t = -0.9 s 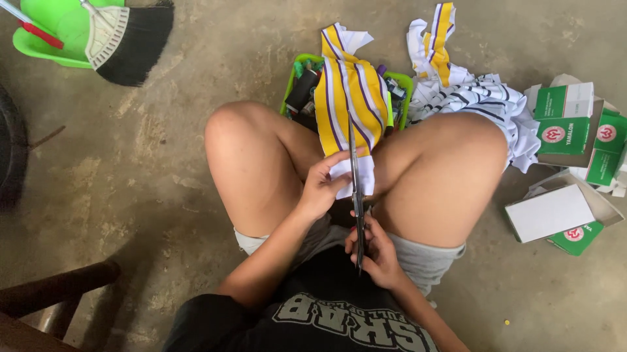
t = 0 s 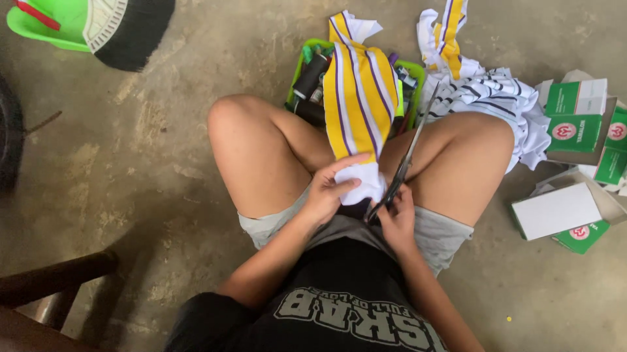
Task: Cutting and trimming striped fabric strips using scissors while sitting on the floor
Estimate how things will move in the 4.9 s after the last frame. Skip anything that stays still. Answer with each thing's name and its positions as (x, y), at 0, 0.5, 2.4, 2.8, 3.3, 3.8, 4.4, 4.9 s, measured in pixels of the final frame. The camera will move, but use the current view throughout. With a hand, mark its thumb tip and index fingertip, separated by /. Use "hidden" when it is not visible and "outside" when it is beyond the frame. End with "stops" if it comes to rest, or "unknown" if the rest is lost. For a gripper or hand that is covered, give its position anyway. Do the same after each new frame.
large black-handled scissors: (404, 166) (442, 154) (522, 46) (422, 161) (386, 203) (379, 202) (375, 196) (378, 195)
yellow, purple and white striped fabric strip: (360, 108) (367, 115) (430, 41) (356, 113) (353, 82) (355, 79) (355, 81) (355, 85)
left hand: (364, 184)/(366, 156) (368, 205)/(378, 179) unknown
right hand: (373, 204)/(387, 187) (396, 191)/(417, 177) (493, 72)/(513, 53) (402, 195)/(419, 183) (403, 251)/(389, 228) (393, 246)/(380, 221) (384, 238)/(375, 217) (377, 234)/(373, 212)

